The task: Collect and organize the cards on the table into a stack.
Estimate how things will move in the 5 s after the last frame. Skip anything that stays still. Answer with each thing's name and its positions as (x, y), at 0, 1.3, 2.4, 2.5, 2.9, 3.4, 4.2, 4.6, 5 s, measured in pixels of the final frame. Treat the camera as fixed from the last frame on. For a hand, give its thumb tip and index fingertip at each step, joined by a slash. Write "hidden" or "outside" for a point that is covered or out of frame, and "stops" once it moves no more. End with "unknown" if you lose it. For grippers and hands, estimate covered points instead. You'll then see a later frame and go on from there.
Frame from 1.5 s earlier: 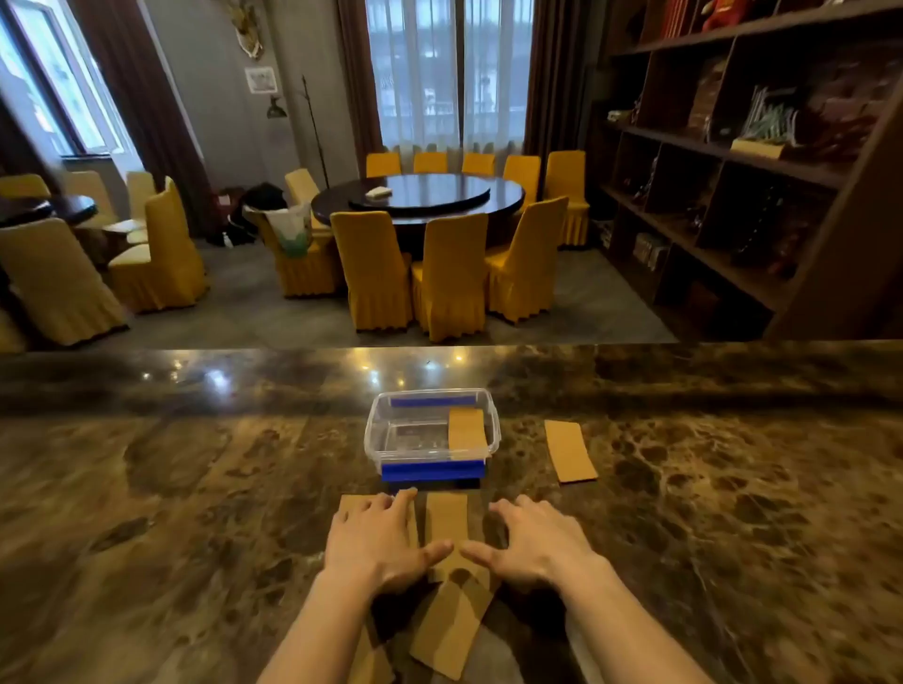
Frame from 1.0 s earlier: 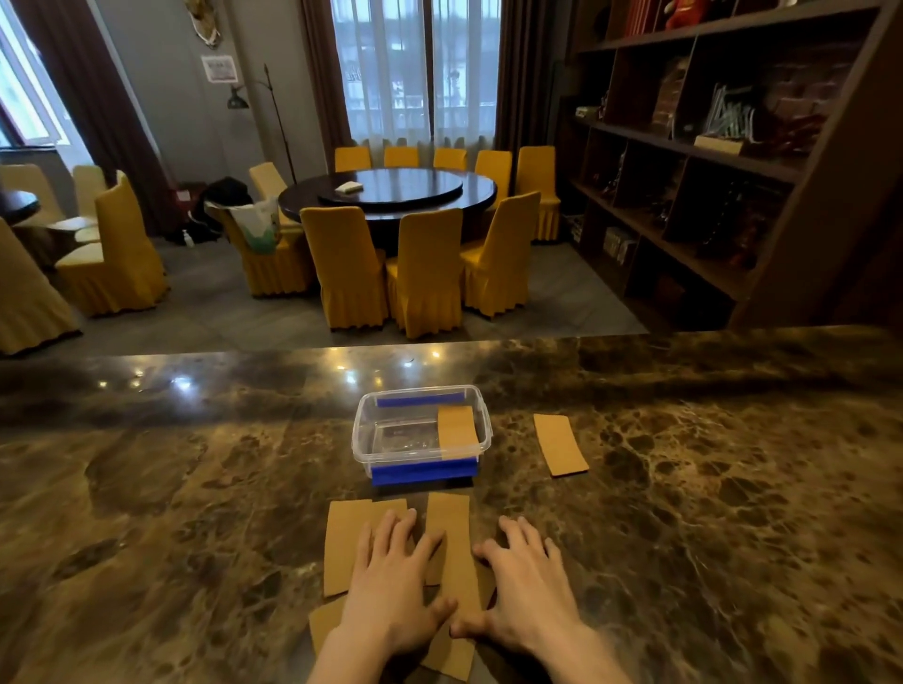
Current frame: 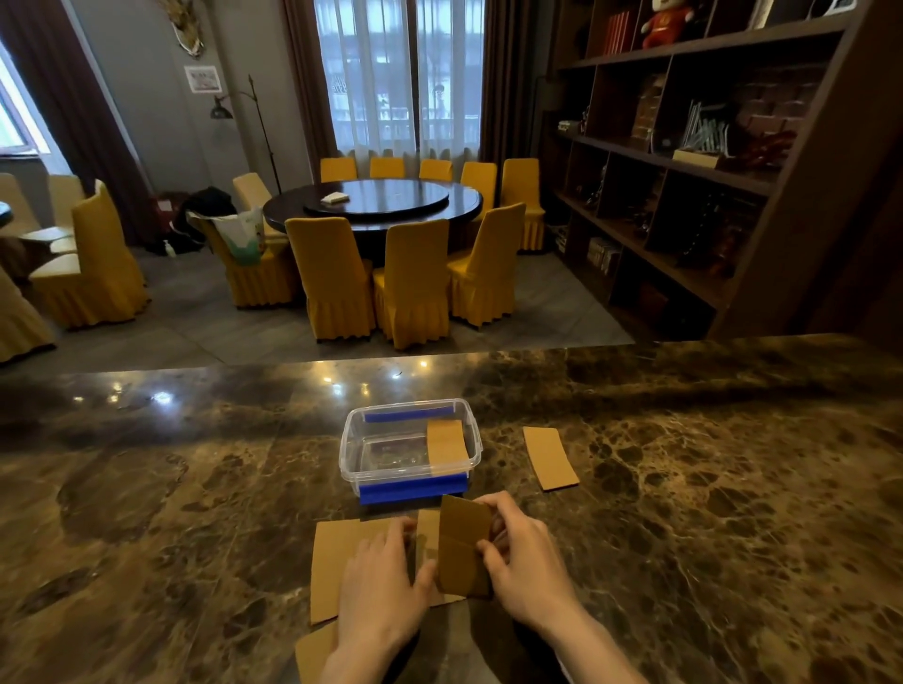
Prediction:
stack of brown cardboard cards: (464, 546) (454, 535) (440, 536) (439, 540) (420, 556) (405, 570) (381, 571) (394, 563) (430, 550)
brown cardboard card: (375, 534) (388, 561) hidden hidden hidden hidden hidden hidden hidden
brown cardboard card: (315, 654) hidden hidden hidden (345, 674) (349, 682) (329, 566) hidden hidden
left hand: (442, 555)/(423, 513) (392, 518)/(379, 501) (415, 517)/(412, 498) (412, 522)/(408, 501) outside/(369, 593) outside/(364, 598) (327, 559)/(323, 512) (343, 529)/(332, 508) (373, 574)/(308, 504)
right hand: (475, 543)/(469, 508) (468, 530)/(467, 497) (458, 533)/(459, 502) (457, 533)/(457, 504) (435, 544)/(437, 518) (422, 555)/(424, 528) (405, 558)/(404, 530) (409, 558)/(416, 529) (441, 545)/(447, 521)

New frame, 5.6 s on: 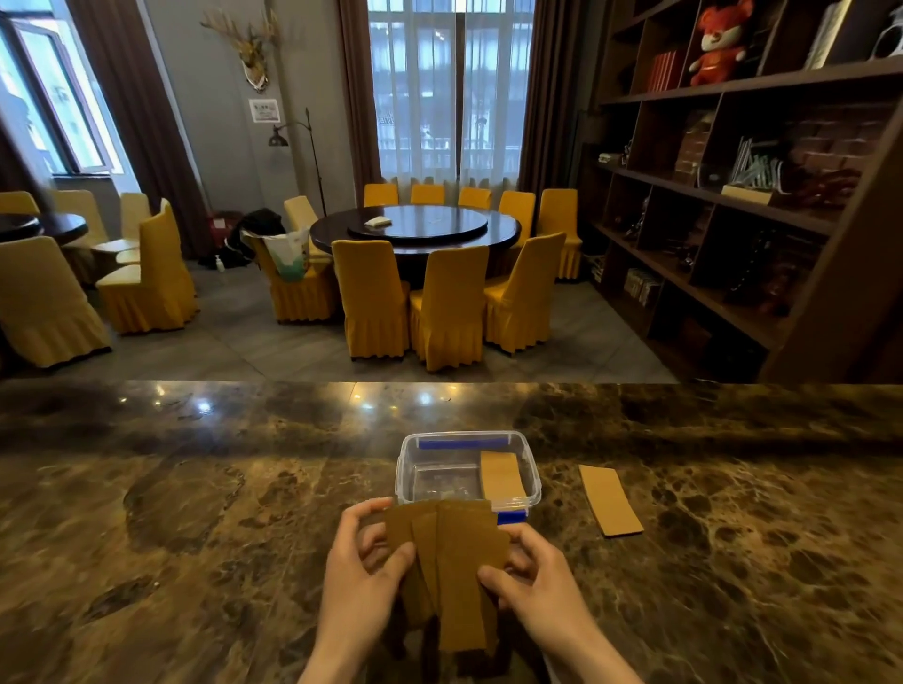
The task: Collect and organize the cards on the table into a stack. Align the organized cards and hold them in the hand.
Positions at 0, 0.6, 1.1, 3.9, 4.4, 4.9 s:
stack of brown cardboard cards: (463, 574) (531, 561) (649, 514) (507, 569) (507, 555) (518, 559)
left hand: (405, 553)/(391, 509) (548, 577)/(511, 524) (630, 498)/(595, 481) unknown
right hand: (481, 568)/(484, 540) (542, 572)/(552, 546) (657, 508)/(667, 491) (523, 524)/(518, 530) (514, 525)/(492, 533) (524, 533)/(492, 544)

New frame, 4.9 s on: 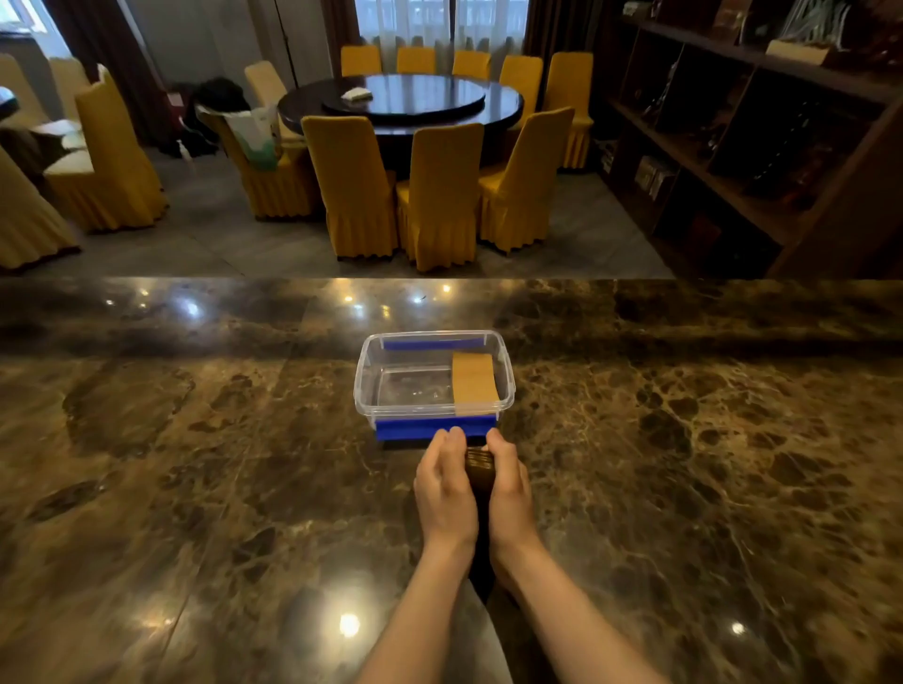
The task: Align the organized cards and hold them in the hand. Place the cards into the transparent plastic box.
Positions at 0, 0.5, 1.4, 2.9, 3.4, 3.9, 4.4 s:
stack of brown cardboard cards: (480, 465) (477, 463) (471, 484) (468, 479) (469, 479) (468, 476) (472, 448)
left hand: (453, 435)/(477, 454) (450, 431)/(474, 457) (458, 480)/(474, 433) (415, 442)/(437, 434) (415, 448)/(435, 442) (463, 457)/(456, 435) (474, 463)/(471, 434)
right hand: (488, 440)/(454, 450) (485, 435)/(458, 459) (487, 429)/(481, 447) (497, 445)/(492, 468) (498, 441)/(493, 466) (497, 442)/(493, 464) (504, 419)/(491, 441)

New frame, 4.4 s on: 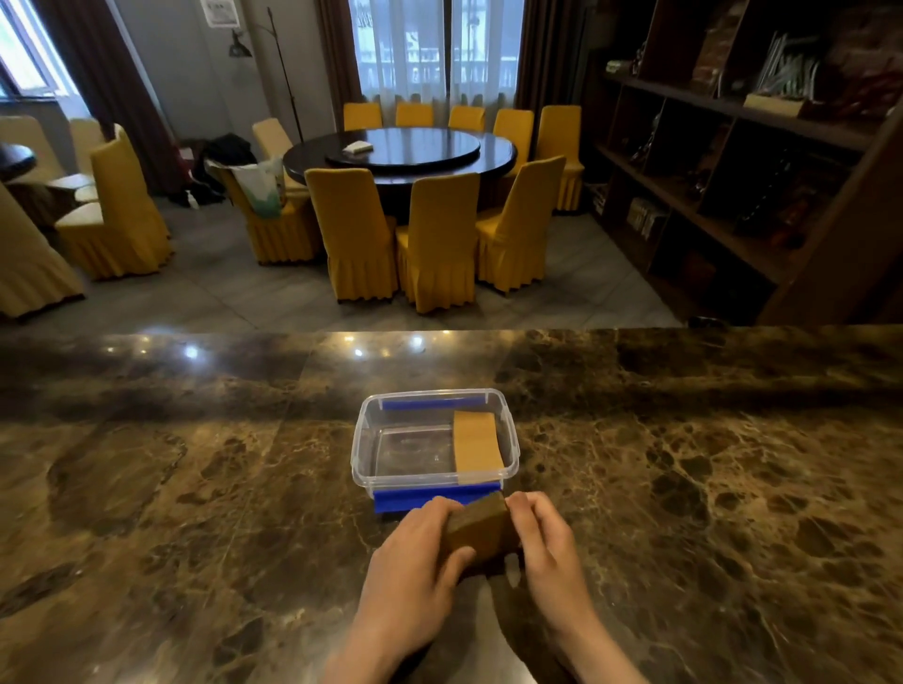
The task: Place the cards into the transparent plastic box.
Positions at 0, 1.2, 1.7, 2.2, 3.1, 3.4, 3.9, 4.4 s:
stack of brown cardboard cards: (477, 527) (433, 419) (432, 436) (433, 447) stops
left hand: (479, 544)/(475, 511) (423, 415)/(406, 400) (426, 431)/(409, 416) (426, 441)/(412, 429) (434, 442)/(413, 435) (424, 439)/(416, 439) (431, 441)/(414, 417) (429, 445)/(423, 416)
right hand: (510, 494)/(497, 518) (447, 410)/(453, 393) (444, 433)/(453, 419) (445, 447)/(453, 428) (447, 448)/(454, 432) (448, 446)/(453, 429) (451, 442)/(452, 421) (443, 438)/(444, 441)

